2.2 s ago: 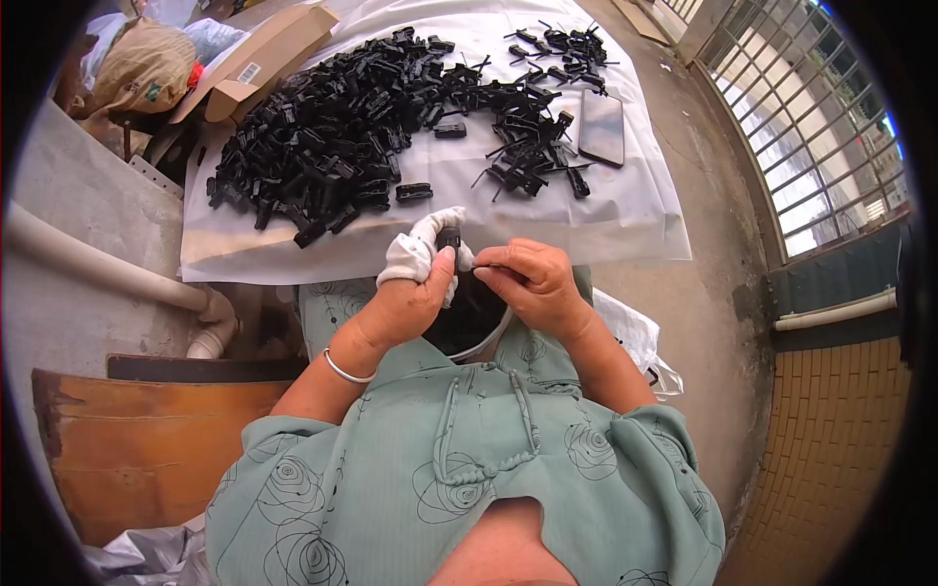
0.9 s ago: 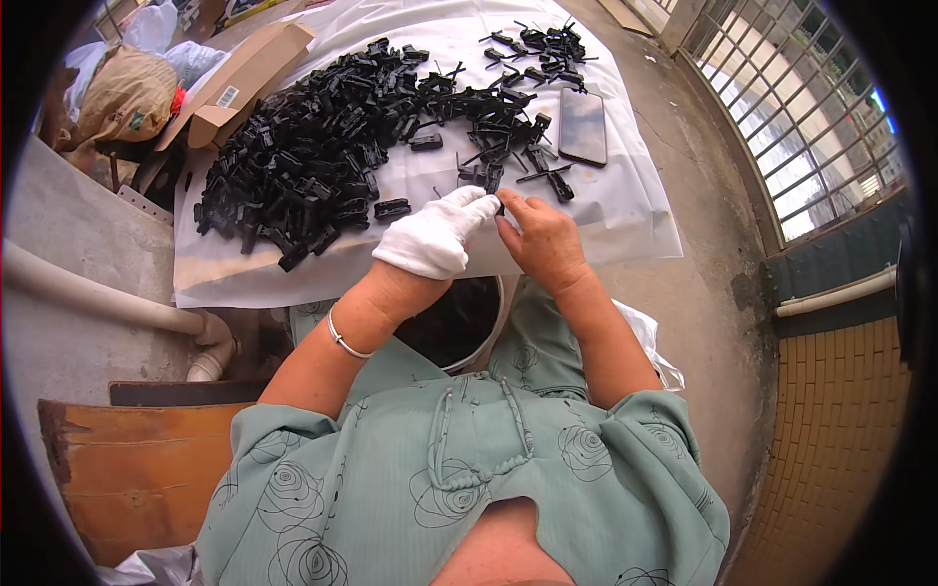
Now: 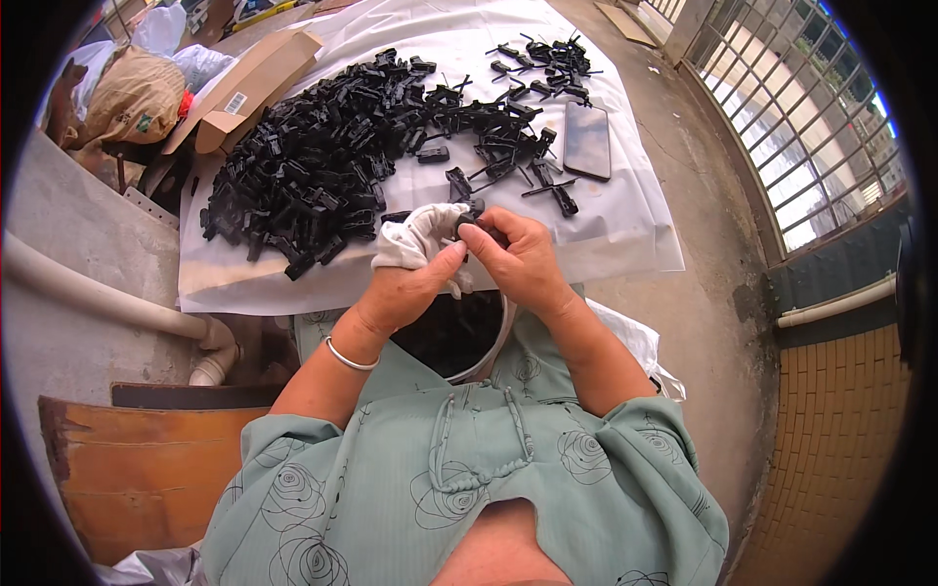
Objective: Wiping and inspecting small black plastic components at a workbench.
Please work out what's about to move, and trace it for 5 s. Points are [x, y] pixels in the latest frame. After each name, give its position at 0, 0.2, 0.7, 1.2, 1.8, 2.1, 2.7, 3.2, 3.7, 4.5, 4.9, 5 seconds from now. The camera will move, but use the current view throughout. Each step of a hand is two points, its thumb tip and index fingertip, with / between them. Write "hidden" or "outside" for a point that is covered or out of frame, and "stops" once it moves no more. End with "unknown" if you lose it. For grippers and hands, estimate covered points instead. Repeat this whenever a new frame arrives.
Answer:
small thin trimming blade: hidden hidden [473, 250] hidden hidden hidden hidden hidden hidden [515, 276] [503, 288] hidden
black plastic clip: [466, 226] [457, 235] [437, 233] [450, 257] hidden hidden hidden hidden hidden hidden hidden hidden
black plastic clip: [476, 207] [476, 207] [476, 207] [476, 207] [476, 207] [461, 242] [457, 254] [473, 271] [466, 268] [577, 268] [535, 275] [520, 277]
left hand: [459, 240]/[464, 216] [459, 253]/[462, 230] [452, 243]/[447, 217] [454, 269]/[467, 243] [452, 262]/[446, 237] [467, 250]/[468, 224] [461, 270]/[466, 246] [465, 277]/[473, 249] [462, 281]/[467, 253] [490, 260]/[502, 240] [486, 300]/[499, 281] [481, 296]/[491, 278]
right hand: [465, 231]/[473, 240] [469, 243]/[475, 257] [473, 259]/[473, 255] [466, 262]/[474, 268] [493, 261]/[501, 257] [480, 270]/[486, 266] [473, 252]/[479, 265] [475, 272]/[480, 292] [470, 272]/[478, 289] [518, 286]/[519, 276] [503, 296]/[507, 306] [495, 292]/[500, 306]

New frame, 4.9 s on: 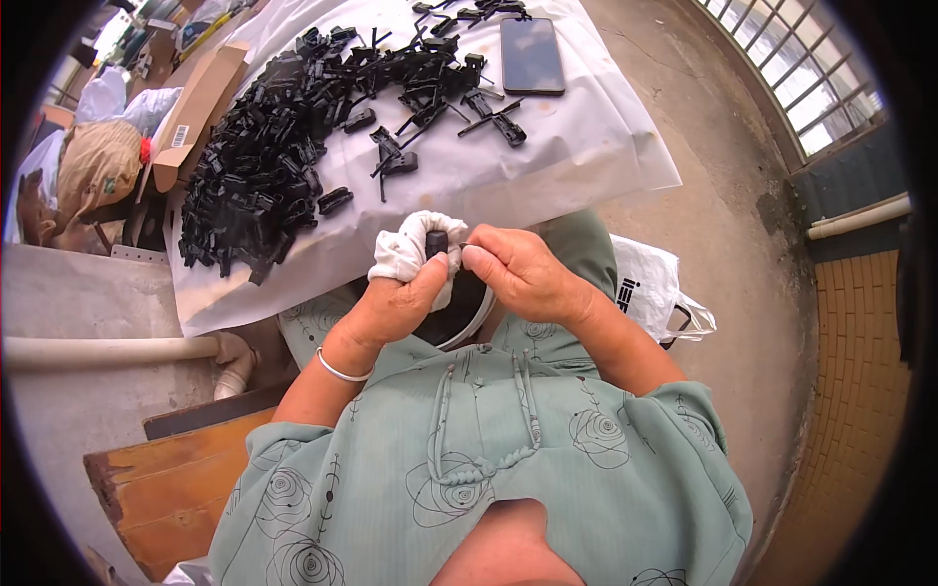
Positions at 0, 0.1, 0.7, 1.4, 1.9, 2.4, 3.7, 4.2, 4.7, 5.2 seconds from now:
black plastic clip: [509, 129] [509, 129] [509, 129] [414, 256] [394, 249] [395, 253] [375, 249] [370, 244] hidden hidden
black plastic clip: [400, 164] [400, 164] [400, 164] [400, 164] [400, 164] [400, 164] [400, 164] [400, 164] [393, 222] [398, 240]
left hand: [447, 262]/[459, 237] [442, 259]/[451, 235] [394, 262]/[401, 230] [416, 252]/[433, 229] [404, 253]/[409, 228] [411, 258]/[407, 228] [395, 257]/[397, 231] [392, 255]/[391, 227] [358, 222]/[381, 217] [406, 248]/[408, 225]
right hand: [464, 254]/[474, 263] [454, 252]/[466, 265] [509, 152]/[525, 140] [425, 255]/[426, 226] [399, 267]/[409, 257] [415, 242]/[435, 257] [395, 251]/[412, 256] [396, 237]/[411, 238] [423, 222]/[406, 199] [401, 226]/[420, 226]

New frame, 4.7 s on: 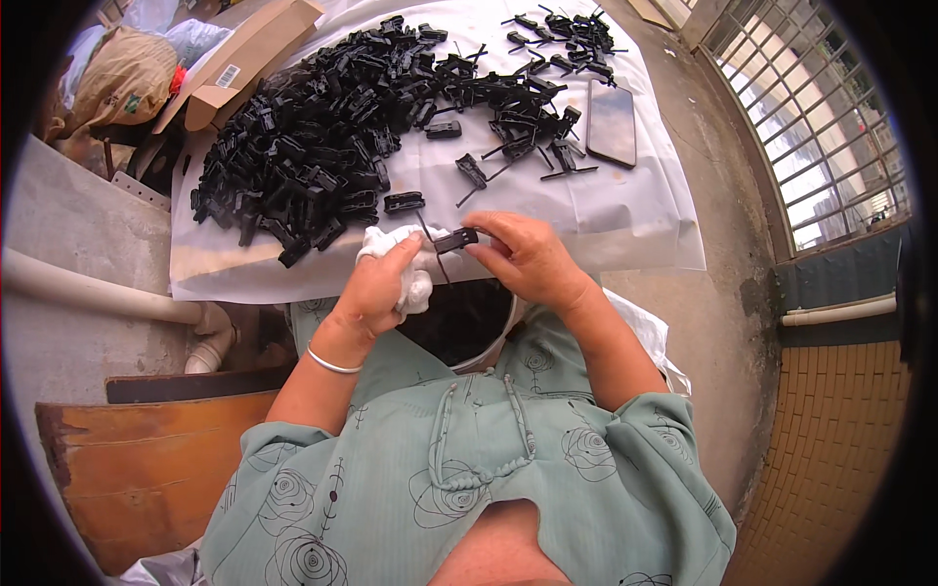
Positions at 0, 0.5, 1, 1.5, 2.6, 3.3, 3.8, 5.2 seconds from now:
black plastic clip: [456, 240] [468, 261] [467, 262] [436, 228] hidden hidden hidden hidden
black plastic clip: [472, 171] [472, 171] [472, 171] [472, 171] [472, 171] [486, 251] [478, 243] hidden
left hand: [413, 229]/[435, 231] [468, 269]/[472, 247] [467, 269]/[469, 238] [438, 231]/[439, 200] [367, 174]/[362, 116] [476, 257]/[485, 226] [477, 251]/[478, 222] [374, 162]/[368, 99]
right hand: [477, 247]/[469, 221] [466, 247]/[481, 251] [472, 257]/[477, 278] [480, 266]/[481, 258] [502, 183]/[505, 173] [476, 240]/[498, 249] [482, 238]/[480, 254] [572, 176]/[578, 171]

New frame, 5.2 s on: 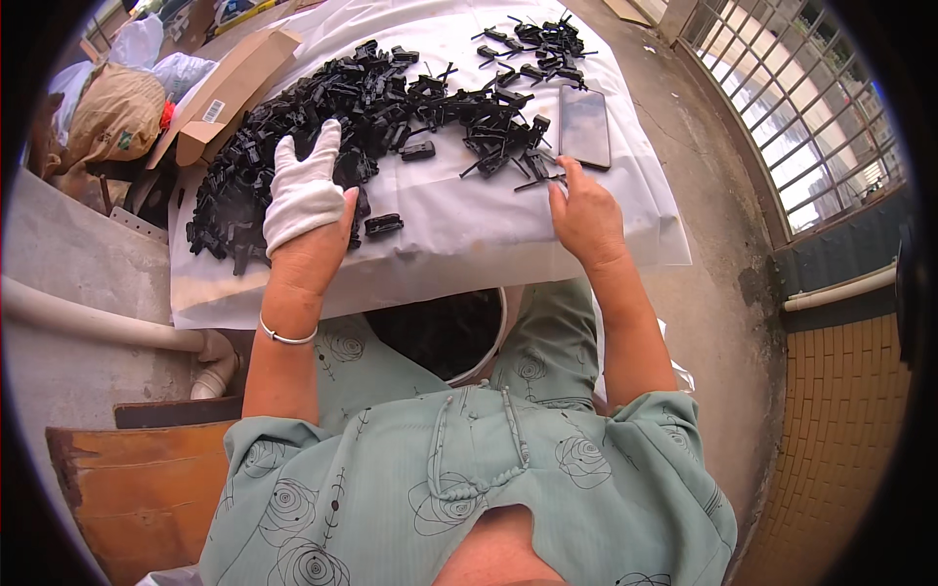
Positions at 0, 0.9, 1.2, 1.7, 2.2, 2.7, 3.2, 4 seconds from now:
black plastic clip: [535, 166] [459, 256] [453, 246] [458, 251] [449, 257] [423, 230] [439, 254] hidden
left hand: [349, 189]/[337, 129] [447, 250]/[457, 232] [449, 254]/[454, 229] [458, 268]/[461, 233] [455, 269]/[455, 235] [435, 241]/[437, 206] [447, 263]/[459, 239] [358, 197]/[346, 152]
right hand: [547, 183]/[552, 178] [469, 289]/[473, 279] [458, 263]/[479, 260] [466, 253]/[476, 269] [457, 253]/[463, 272] [469, 268]/[462, 254] [464, 259]/[473, 261] [501, 195]/[519, 194]

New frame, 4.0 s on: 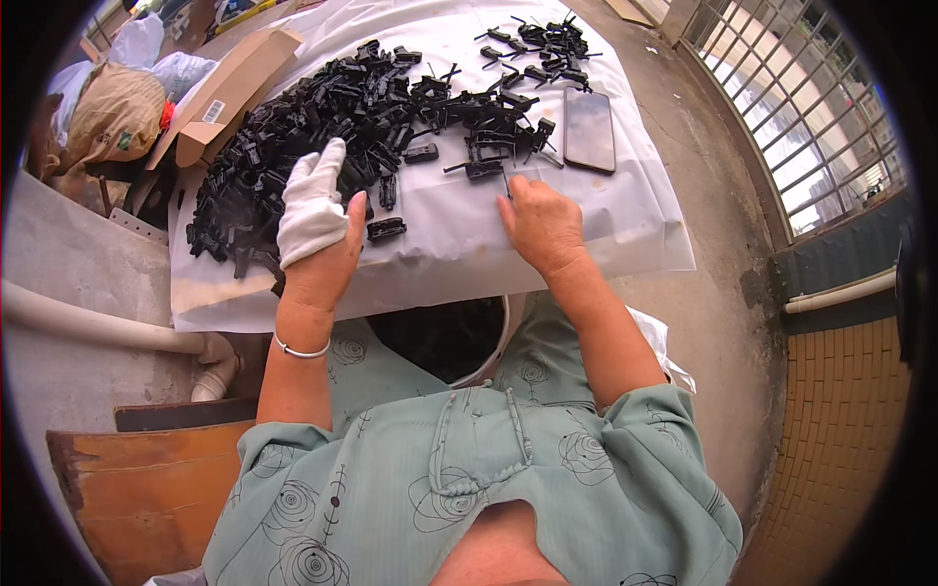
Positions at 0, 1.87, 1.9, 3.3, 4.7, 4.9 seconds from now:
black plastic clip: [484, 170] [462, 262] [459, 263] [455, 264] hidden hidden
black plastic clip: hidden [466, 158] [466, 158] [466, 158] [446, 220] [467, 235]
left hand: [360, 201]/[347, 155] [461, 279]/[466, 245] [462, 280]/[465, 246] [458, 276]/[474, 245] [449, 232]/[448, 207] [462, 248]/[469, 221]
right hand: [503, 198]/[521, 197] [477, 262]/[483, 277] [474, 261]/[481, 277] [465, 277]/[482, 276] [465, 257]/[465, 250] [466, 234]/[479, 241]

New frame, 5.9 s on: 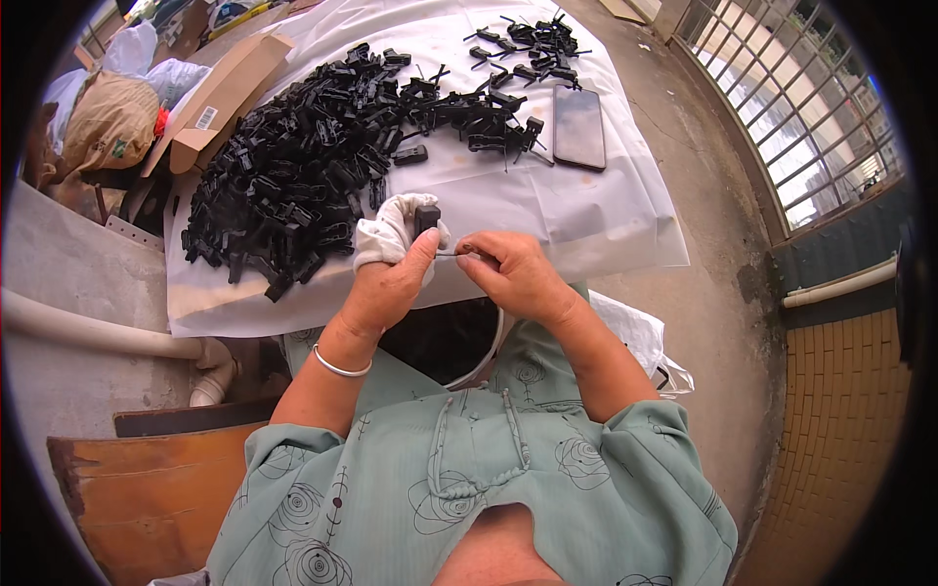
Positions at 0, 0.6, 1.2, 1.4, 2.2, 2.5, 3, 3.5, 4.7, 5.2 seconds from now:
small thin trimming blade: [457, 255] [461, 245] hidden hidden hidden hidden hidden hidden [445, 331] [525, 241]
black plastic clip: [427, 221] [436, 240] [373, 202] [338, 185] hidden hidden hidden hidden hidden hidden
black plastic clip: hidden hidden hidden hidden [521, 179] [477, 233] [392, 264] [425, 308] [412, 325] hidden
left hand: [434, 232]/[432, 203] [446, 255]/[458, 236] [379, 213]/[389, 182] [340, 188]/[362, 150] [312, 158]/[296, 125] [382, 192]/[387, 180] [360, 198]/[384, 199] [421, 324]/[443, 272] [419, 339]/[409, 288] [294, 161]/[278, 125]
right hand: [463, 254]/[464, 250] [461, 247]/[468, 254] [484, 211]/[491, 218] [537, 128]/[550, 126] [522, 155]/[521, 165] [480, 209]/[475, 206] [428, 179]/[438, 156] [430, 305]/[423, 298] [453, 340]/[464, 349] [501, 242]/[512, 233]

